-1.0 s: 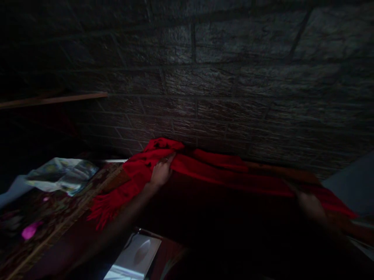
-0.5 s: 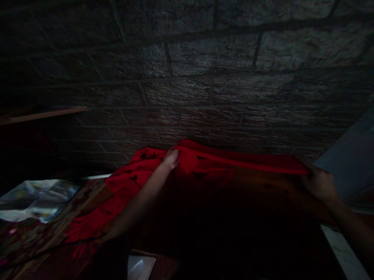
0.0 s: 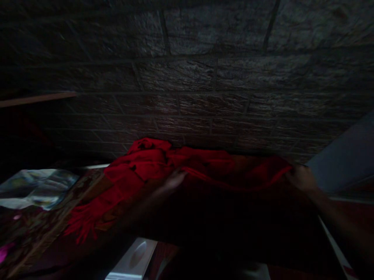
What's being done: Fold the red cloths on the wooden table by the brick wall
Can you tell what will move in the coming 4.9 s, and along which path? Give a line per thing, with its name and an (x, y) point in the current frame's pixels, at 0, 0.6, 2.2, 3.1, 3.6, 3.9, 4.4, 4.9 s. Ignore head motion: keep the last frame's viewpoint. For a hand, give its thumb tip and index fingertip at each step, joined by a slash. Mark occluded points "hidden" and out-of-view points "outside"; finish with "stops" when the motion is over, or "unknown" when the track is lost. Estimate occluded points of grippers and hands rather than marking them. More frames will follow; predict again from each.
red fringed scarf: (231, 180) (236, 176) (222, 161) (202, 157) (203, 155) (205, 150) (200, 167) (191, 167)
left hand: (190, 170)/(192, 164) (188, 167)/(196, 156) (182, 156)/(183, 147) (182, 155)/(186, 145) (191, 160)/(188, 150) (182, 154)/(187, 144) (143, 170)/(146, 155) (135, 172)/(138, 163)

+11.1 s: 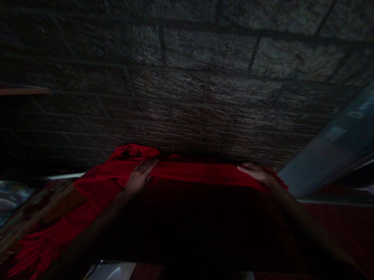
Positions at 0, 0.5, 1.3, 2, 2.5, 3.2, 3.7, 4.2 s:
red fringed scarf: (193, 173) (194, 172) (190, 174) (196, 166) (207, 175) (198, 168) (196, 167) (193, 171)
left hand: (151, 175)/(158, 161) (154, 173)/(160, 159) (146, 178)/(146, 164) (164, 141)/(170, 142) (172, 165)/(174, 163) (169, 164)/(170, 153) (167, 159)/(170, 153) (166, 159)/(169, 154)
right hand: (237, 168)/(236, 174) (233, 180)/(232, 175) (217, 185)/(208, 175) (235, 184)/(231, 172) (241, 173)/(235, 162) (224, 162)/(223, 151) (194, 181)/(195, 182) (193, 193)/(196, 188)

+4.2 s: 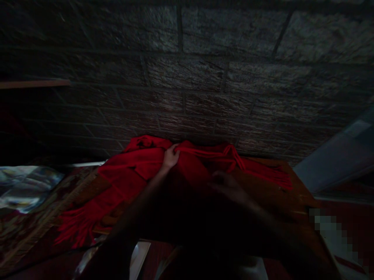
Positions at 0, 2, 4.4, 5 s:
red fringed scarf: (205, 162) (228, 159) (210, 163) (209, 161)
left hand: (178, 150)/(181, 145) (234, 144)/(230, 147) (228, 148)/(229, 147) (225, 146)/(224, 148)
right hand: (208, 182)/(210, 178) (254, 150)/(254, 146) (227, 166)/(229, 157) (231, 156)/(229, 154)

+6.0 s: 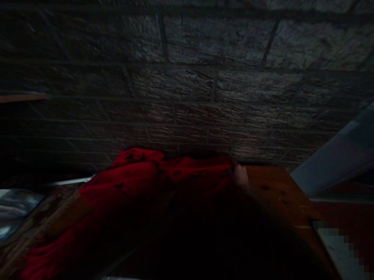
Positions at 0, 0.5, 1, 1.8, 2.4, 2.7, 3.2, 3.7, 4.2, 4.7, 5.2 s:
left hand: (181, 209)/(180, 189) (177, 179)/(175, 164) (172, 169)/(177, 159) (174, 167)/(176, 157) (174, 168)/(170, 157) (190, 171)/(194, 157) (188, 163)/(193, 153) (182, 168)/(188, 156) (187, 170)/(188, 158) (191, 156)/(191, 154) (198, 159)/(197, 161)
right hand: (229, 168)/(227, 159) (226, 167)/(225, 159) (229, 170)/(225, 163) (221, 166)/(218, 155) (225, 169)/(221, 155) (222, 166)/(218, 155) (224, 167)/(220, 154) (226, 169)/(222, 160) (226, 170)/(225, 159) (205, 197)/(196, 196) (199, 208)/(193, 205)

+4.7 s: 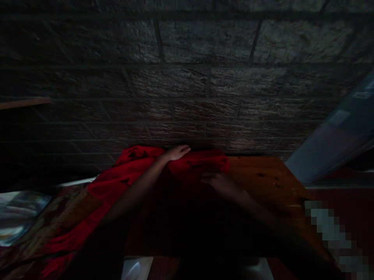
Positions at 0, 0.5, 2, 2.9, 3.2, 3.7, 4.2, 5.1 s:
left hand: (190, 150)/(190, 149) (197, 153)/(196, 155) (179, 153)/(176, 159) (177, 157)/(175, 157) (176, 159)/(174, 156) (188, 165)/(188, 154) (181, 161)/(182, 154) (176, 157)/(176, 152)
right hand: (205, 185)/(197, 184) (200, 194)/(194, 192) (214, 150)/(215, 150) (217, 156)/(218, 152) (216, 157)/(218, 149) (201, 158)/(202, 154) (206, 159)/(207, 155) (212, 190)/(204, 184)

